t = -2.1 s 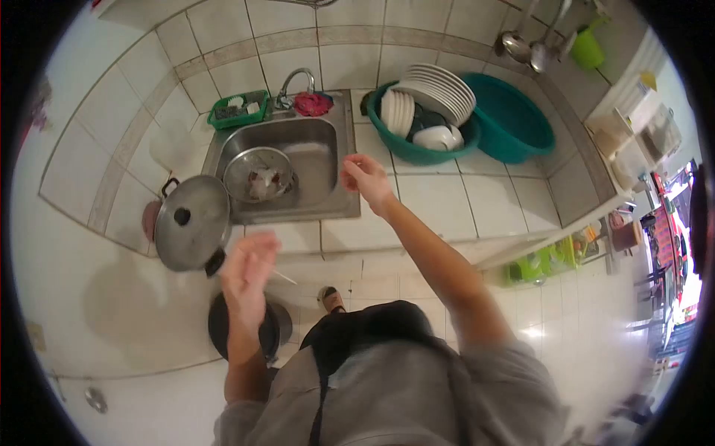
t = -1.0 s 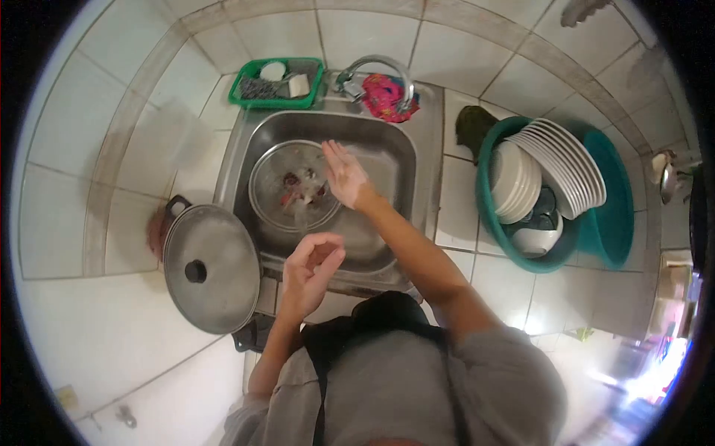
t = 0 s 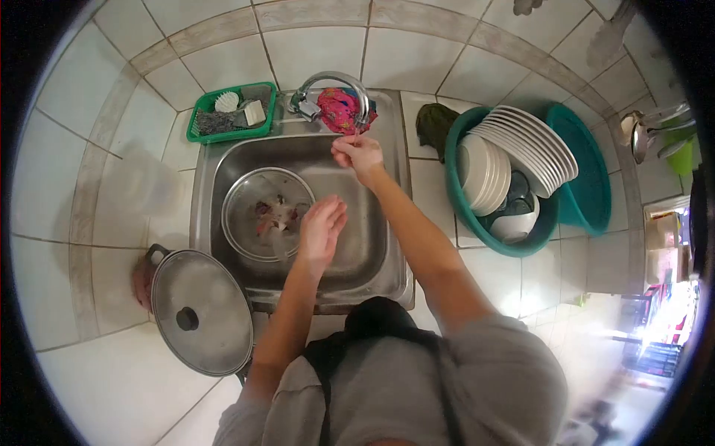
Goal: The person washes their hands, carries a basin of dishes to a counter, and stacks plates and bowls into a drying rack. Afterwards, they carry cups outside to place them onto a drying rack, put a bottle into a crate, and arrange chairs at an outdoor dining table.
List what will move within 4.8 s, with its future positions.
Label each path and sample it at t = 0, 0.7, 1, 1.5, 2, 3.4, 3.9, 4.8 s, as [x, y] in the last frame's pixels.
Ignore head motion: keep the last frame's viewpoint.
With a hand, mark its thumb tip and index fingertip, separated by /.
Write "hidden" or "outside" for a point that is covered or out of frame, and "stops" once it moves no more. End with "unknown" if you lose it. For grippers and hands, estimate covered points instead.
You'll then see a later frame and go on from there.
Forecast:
teal basin of dishes: [503, 181] [503, 181] [503, 181] [503, 181] [503, 181] [494, 183] [488, 191] [557, 338]
chrome faucet handle: [305, 108] [305, 108] [305, 108] [304, 105] [307, 103] [357, 112] hidden hidden
stack of large white plates: [540, 137] [540, 137] [540, 137] [540, 137] [540, 137] [540, 137] [538, 153] [599, 327]
stack of white plates: [527, 148] [527, 148] [527, 148] [527, 148] [527, 148] [527, 148] [524, 165] [585, 335]
left hand: [332, 202]/[334, 197] [326, 131]/[341, 130] [339, 139]/[343, 146] [315, 117]/[321, 108] [322, 125]/[320, 118] [436, 122]/[429, 127] [475, 117]/[465, 116] [579, 301]/[567, 297]
right hand: [336, 139]/[338, 146] [332, 143]/[339, 129] [331, 174]/[323, 159] [339, 162]/[338, 158] [343, 215]/[340, 207] [560, 216]/[551, 214] [557, 210]/[553, 208] [591, 360]/[588, 353]

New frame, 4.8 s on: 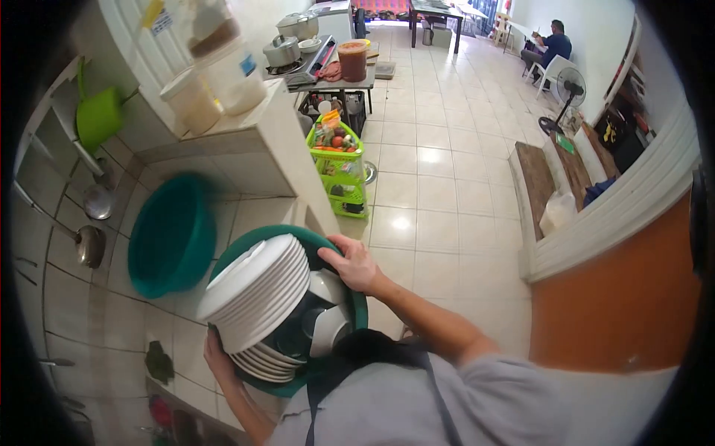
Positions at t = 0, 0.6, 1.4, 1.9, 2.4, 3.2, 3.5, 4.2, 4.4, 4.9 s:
teal basin of dishes: [288, 312] [425, 146] [458, 51] [447, 23] [432, 9] outside outside outside outside outside
stack of large white plates: [246, 277] [418, 103] [457, 29] [445, 7] outside outside outside outside outside outside
stack of white plates: [261, 297] [419, 122] [457, 37] [445, 12] [430, 0] outside outside outside outside outside
left hand: [210, 329]/[222, 324] [365, 133]/[372, 136] [431, 34]/[433, 39] [426, 10]/[428, 13] [416, 0]/[417, 2] outside outside outside outside outside
right hand: [322, 253]/[322, 245] [463, 109]/[460, 112] [481, 41]/[481, 43] [463, 15]/[463, 17] [443, 0]/[444, 2] outside outside outside outside outside

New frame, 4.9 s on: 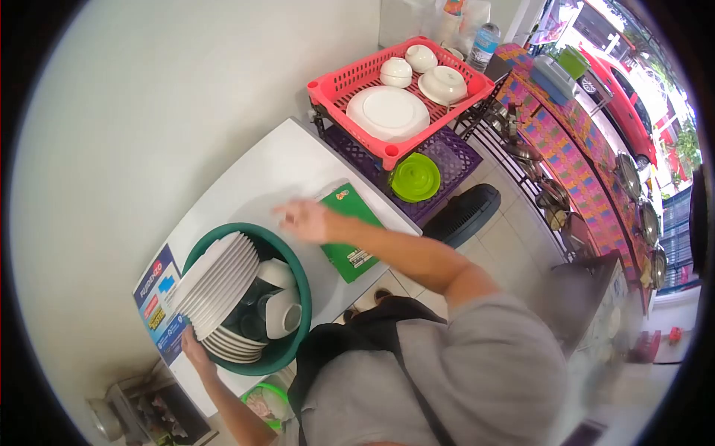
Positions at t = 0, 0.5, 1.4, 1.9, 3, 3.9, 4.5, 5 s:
large white bowl: [442, 85] [442, 85] [448, 83] [456, 68] [473, 36] [537, 164] [579, 202] [576, 222]
metal ladle: hidden hidden [467, 86] [467, 86] hidden hidden [595, 225] [597, 246]
left hand: [187, 327]/[194, 322] [186, 268]/[174, 256] [426, 80]/[430, 86] [443, 65]/[445, 69] [447, 51]/[453, 42] [561, 177]/[543, 172] [578, 181]/[576, 188] [575, 207]/[575, 212]
right hand: [283, 223]/[277, 211] [458, 69]/[460, 69] [460, 74]/[459, 74] [469, 81]/[468, 83] [451, 100]/[448, 92] [464, 96]/[460, 92] [589, 231]/[586, 230] [591, 246]/[594, 249]

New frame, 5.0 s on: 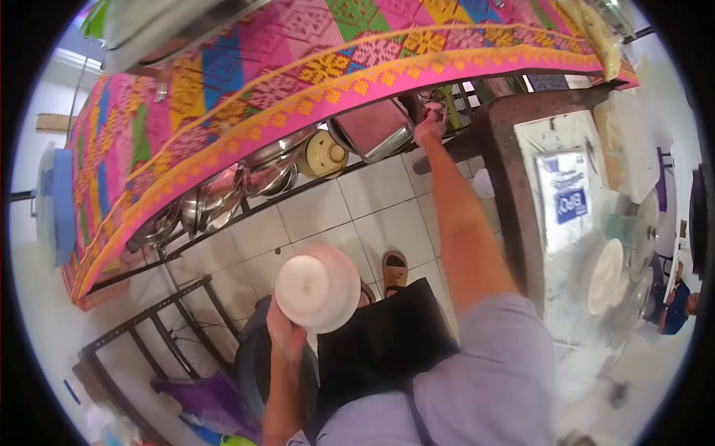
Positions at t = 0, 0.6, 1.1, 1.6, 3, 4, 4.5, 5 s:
large white bowl: [317, 289] [318, 189] [361, 131] hidden hidden hidden hidden hidden
rectangular steel tray: [374, 129] [374, 135] [404, 113] [383, 137] [375, 123] [375, 123] hidden hidden
clear plastic food container: [626, 145] [626, 145] [626, 145] [626, 145] [625, 138] hidden hidden outside
left hand: [275, 290]/[293, 277] [298, 191]/[306, 182] [344, 114]/[346, 102] [343, 128]/[355, 124] [299, 395]/[286, 381] [416, 445]/[416, 436] outside outside
right hand: [420, 125]/[431, 112] [390, 111]/[407, 113] [439, 88]/[430, 89] [406, 96]/[409, 104] [632, 174]/[612, 170] outside unknown

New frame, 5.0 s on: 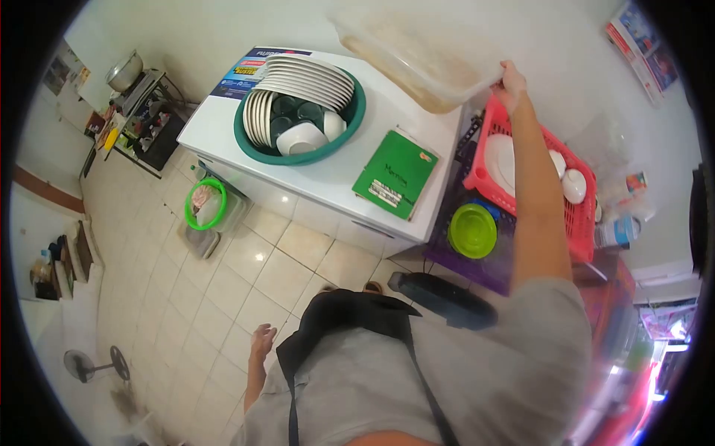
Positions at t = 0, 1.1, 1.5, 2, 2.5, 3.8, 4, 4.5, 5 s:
clear plastic food container: [416, 56] [405, 79] stops
stack of large white plates: [311, 67] [308, 74] [311, 73] [315, 69] [315, 68] [429, 70] [477, 85] [527, 98] [533, 104]
small pile of white plates: [503, 163] [503, 163] [503, 163] [503, 163] [503, 163] [503, 163] [514, 178] stops
left hand: [274, 328]/[268, 323] [269, 71]/[277, 50] [276, 63]/[287, 44] [276, 66]/[290, 45] [277, 60]/[287, 42] [401, 36]/[407, 46] [452, 50]/[453, 57] [516, 75]/[510, 70] [530, 84]/[523, 73]
right hand: [502, 62]/[495, 63] [333, 81]/[332, 61] [336, 79]/[332, 61] [352, 89]/[339, 64] [348, 86]/[344, 60] [518, 70]/[513, 86] [520, 170]/[552, 178] [533, 171]/[533, 186] [549, 171]/[552, 178]

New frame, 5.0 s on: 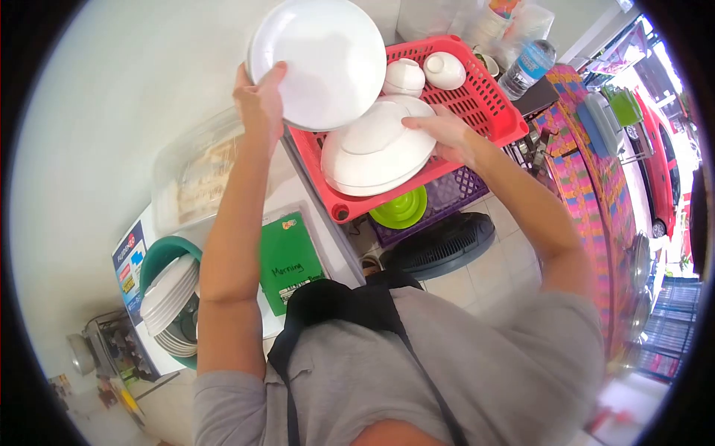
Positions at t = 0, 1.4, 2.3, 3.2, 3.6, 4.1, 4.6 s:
stack of large white plates: [317, 64] [367, 157] [358, 164] [361, 165] [360, 160] [370, 154] [388, 170]
stack of white plates: [168, 290] [168, 290] [166, 293] [161, 275] [130, 287] [326, 84] [359, 129]
small pile of white plates: [378, 147] [394, 202] [351, 204] [350, 205] [354, 198] [379, 199] [396, 202]
left hand: [283, 65]/[267, 57] [365, 182]/[391, 134] [167, 320]/[151, 296] [147, 292]/[143, 275] [111, 314]/[108, 301] [267, 103]/[278, 76] [377, 139]/[378, 123]
right hand: [404, 120]/[415, 110] [431, 197]/[427, 135] [422, 185]/[384, 150] [431, 186]/[388, 152] [435, 184]/[389, 149] [441, 192]/[405, 154] [433, 192]/[403, 151]

